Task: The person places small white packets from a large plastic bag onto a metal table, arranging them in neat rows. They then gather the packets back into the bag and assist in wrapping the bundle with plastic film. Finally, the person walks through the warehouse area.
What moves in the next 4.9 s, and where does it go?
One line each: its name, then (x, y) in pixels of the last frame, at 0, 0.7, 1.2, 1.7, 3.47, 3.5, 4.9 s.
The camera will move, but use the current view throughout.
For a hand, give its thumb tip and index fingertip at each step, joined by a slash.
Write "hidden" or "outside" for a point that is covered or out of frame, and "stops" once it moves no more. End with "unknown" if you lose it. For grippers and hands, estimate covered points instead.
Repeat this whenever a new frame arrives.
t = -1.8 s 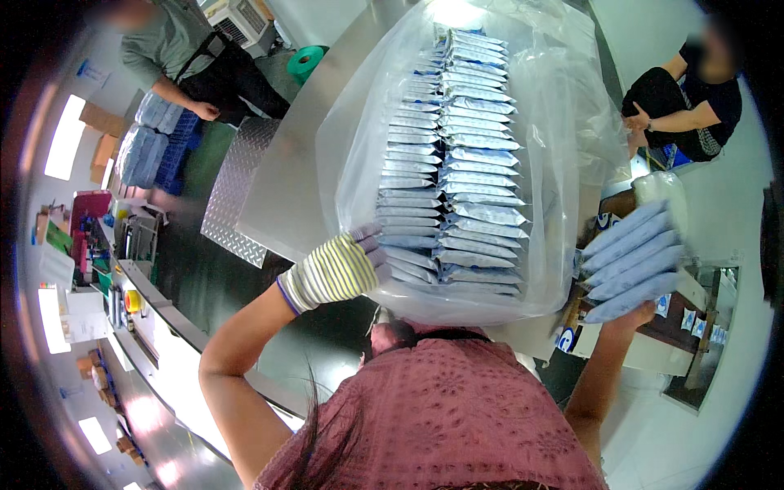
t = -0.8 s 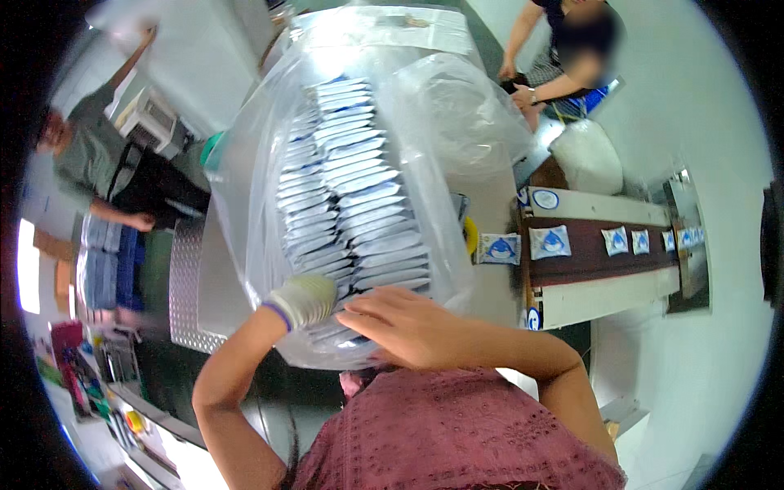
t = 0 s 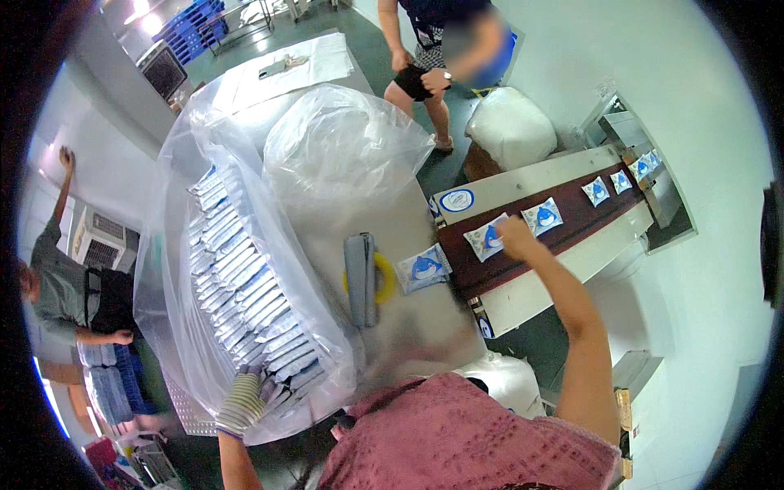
bunch of white and blue packets: (486, 239) (423, 269) (428, 336) (208, 337) hidden hidden hidden
left hand: (268, 384)/(260, 364) (267, 387)/(260, 373) (260, 387)/(258, 375) (254, 390)/(253, 385) (243, 344)/(239, 332) (243, 344)/(238, 333) (242, 332)/(241, 325)
right hand: (501, 238)/(500, 236) (428, 275)/(421, 259) (424, 333)/(423, 306) (231, 356)/(217, 303) (556, 229)/(558, 226) (558, 226)/(560, 223) (422, 342)/(411, 309)

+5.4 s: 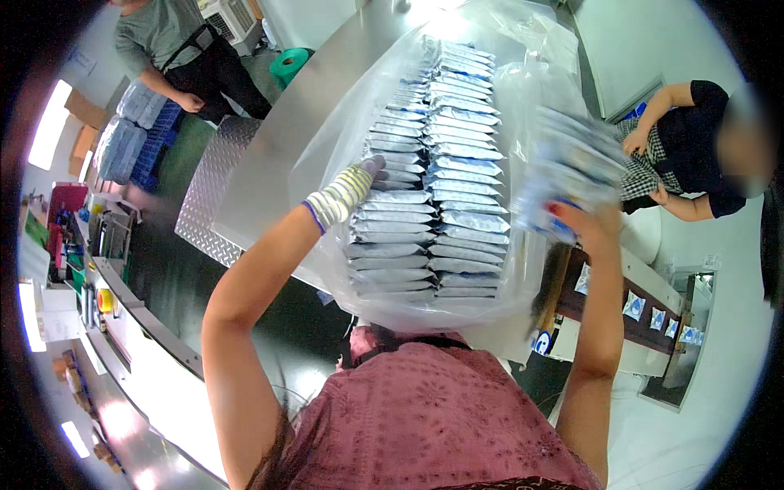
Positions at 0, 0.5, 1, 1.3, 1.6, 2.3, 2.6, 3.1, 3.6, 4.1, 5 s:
bunch of white and blue packets: (570, 171) (391, 175) hidden hidden hidden hidden hidden hidden hidden hidden hidden
bunch of white and blue packets: hidden hidden hidden hidden hidden (626, 307) (612, 302) (537, 271) (538, 307) (393, 96) hidden
left hand: (380, 161)/(382, 167) (368, 131)/(365, 126) (403, 147)/(391, 147) (395, 144)/(379, 149) (384, 143)/(372, 139) (359, 141)/(356, 139) (358, 143)/(353, 138) (388, 141)/(377, 138) (383, 133)/(378, 142) (351, 84)/(371, 87) (406, 111)/(399, 103)
right hand: (549, 212)/(575, 154) (385, 196)/(391, 149) (549, 234)/(559, 215) (532, 293)/(538, 286) (541, 307)/(546, 300) (629, 305)/(631, 301) (616, 308)/(621, 292) (540, 281)/(537, 257) (530, 307)/(543, 287) (406, 125)/(429, 63) (556, 237)/(569, 223)

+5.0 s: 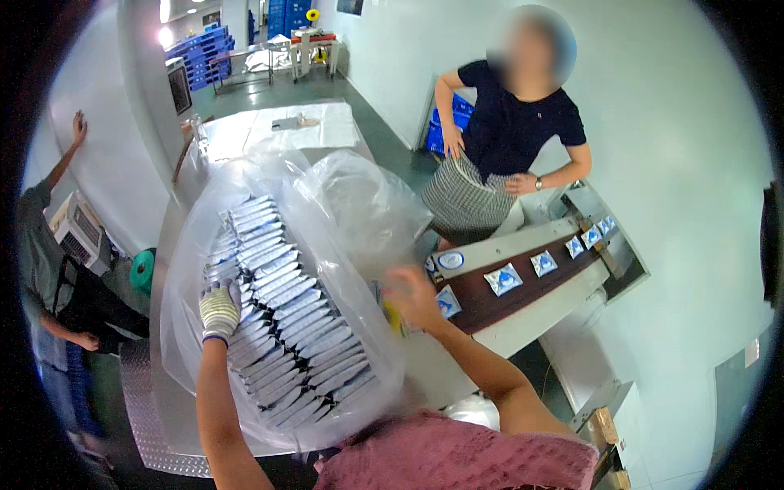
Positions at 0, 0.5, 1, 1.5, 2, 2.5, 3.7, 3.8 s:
bunch of white and blue packets: hidden hidden hidden (514, 284) (423, 326) (435, 345) hidden hidden
left hand: (234, 288)/(227, 283) (223, 287)/(216, 286) (212, 293)/(204, 291) (208, 295)/(202, 294) (222, 286)/(212, 286) (228, 283)/(223, 286) (233, 261)/(222, 251) (231, 265)/(218, 255)
right hand: (391, 298)/(393, 280) (430, 396)/(428, 390) (519, 283)/(519, 280) (513, 277)/(511, 270) (426, 334)/(414, 321) (431, 344)/(430, 330) (267, 297)/(252, 273) (291, 289)/(276, 265)

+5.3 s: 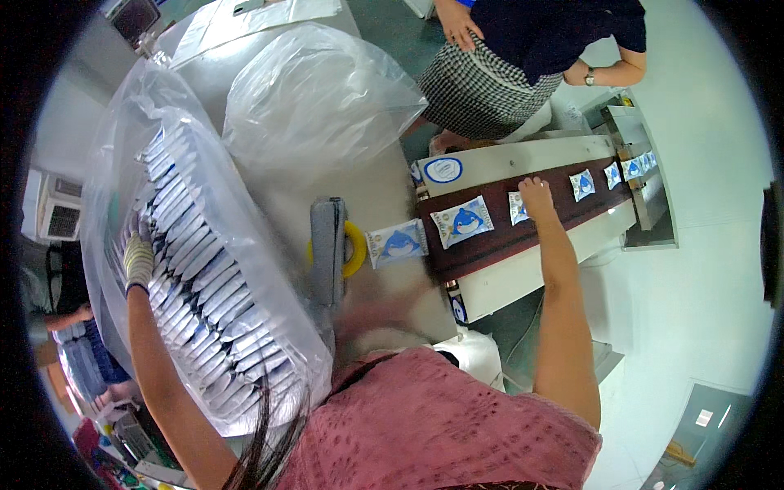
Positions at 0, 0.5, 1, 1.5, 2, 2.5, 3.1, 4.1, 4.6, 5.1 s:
large clear plastic bag filled with packets: (202, 269) (202, 269) (202, 269) (202, 269) (202, 269) (202, 269) (202, 269) (216, 262) (219, 268) (164, 281)
bunch of white and blue packets: (521, 206) (403, 236) (390, 300) (389, 310) (423, 210) (120, 179) (142, 198) hidden hidden hidden
left hand: (146, 228)/(138, 213) (149, 222)/(139, 210) (152, 212)/(142, 203) (155, 208)/(143, 199) (156, 202)/(152, 197) (133, 171)/(141, 168) (130, 208)/(126, 206) (149, 337)/(120, 310) (196, 411)/(189, 397) (95, 361)/(88, 351)
right hand: (525, 200)/(525, 190) (413, 240)/(406, 221) (401, 312)/(398, 280) (374, 337)/(376, 306) (414, 244)/(426, 218) (134, 203)/(124, 150) (156, 197)/(136, 168) (213, 202)/(210, 133) (301, 359)/(305, 347) (173, 450)/(173, 425)

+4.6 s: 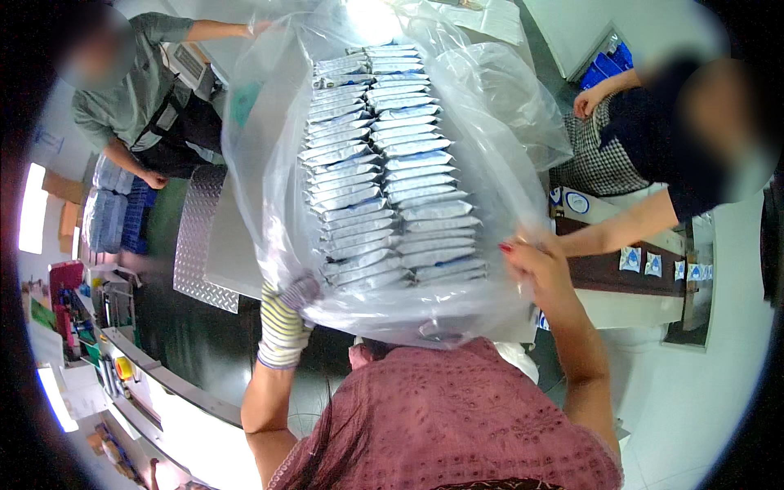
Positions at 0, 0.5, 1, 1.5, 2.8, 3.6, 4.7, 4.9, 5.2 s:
large clear plastic bag filled with packets: (386, 178) (322, 156) (296, 170) (185, 217) stops
empty clear plastic bag: hidden hidden hidden hidden (240, 469) (243, 468) outside (229, 485) (254, 403)
left hand: (309, 280)/(306, 264) (175, 185)/(172, 171) (158, 167)/(158, 160) (360, 377)/(358, 376) (297, 448)/(280, 458) (284, 451)/(282, 452) outside (267, 479)/(261, 478) (342, 386)/(337, 377)
right hand: (505, 255)/(504, 250) (280, 296)/(293, 271) (435, 305)/(435, 299) (447, 324)/(444, 320) (384, 369)/(380, 363) (377, 388)/(374, 384) (238, 470)/(237, 470) (210, 444)/(202, 434) (295, 334)/(289, 325)

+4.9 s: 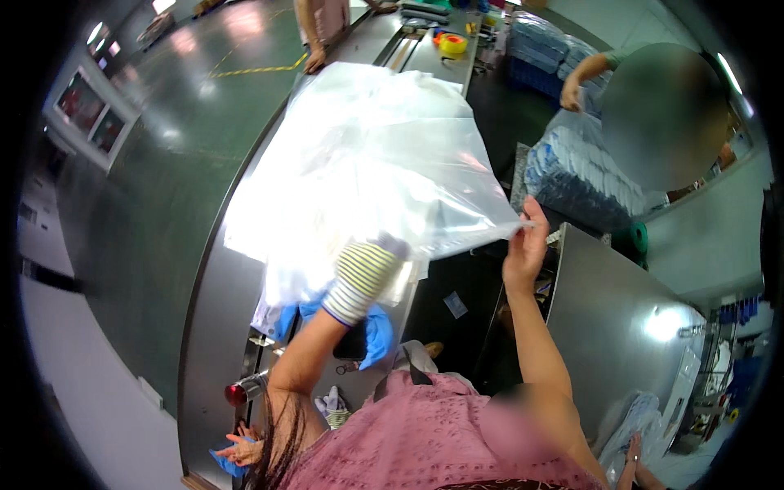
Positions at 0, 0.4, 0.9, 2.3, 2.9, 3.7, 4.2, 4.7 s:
empty clear plastic bag: (380, 178) (493, 269) (574, 376) (571, 343) (583, 347) stops
left hand: (400, 260)/(402, 251) (529, 392)/(532, 386) (508, 379)/(511, 370) (529, 308)/(522, 301) (537, 353)/(556, 347) (545, 356)/(565, 347) unknown
right hand: (518, 233)/(516, 215) (573, 354)/(574, 346) (612, 440)/(612, 441) (520, 392)/(541, 388) (535, 380)/(551, 374) (508, 395)/(530, 383) stops

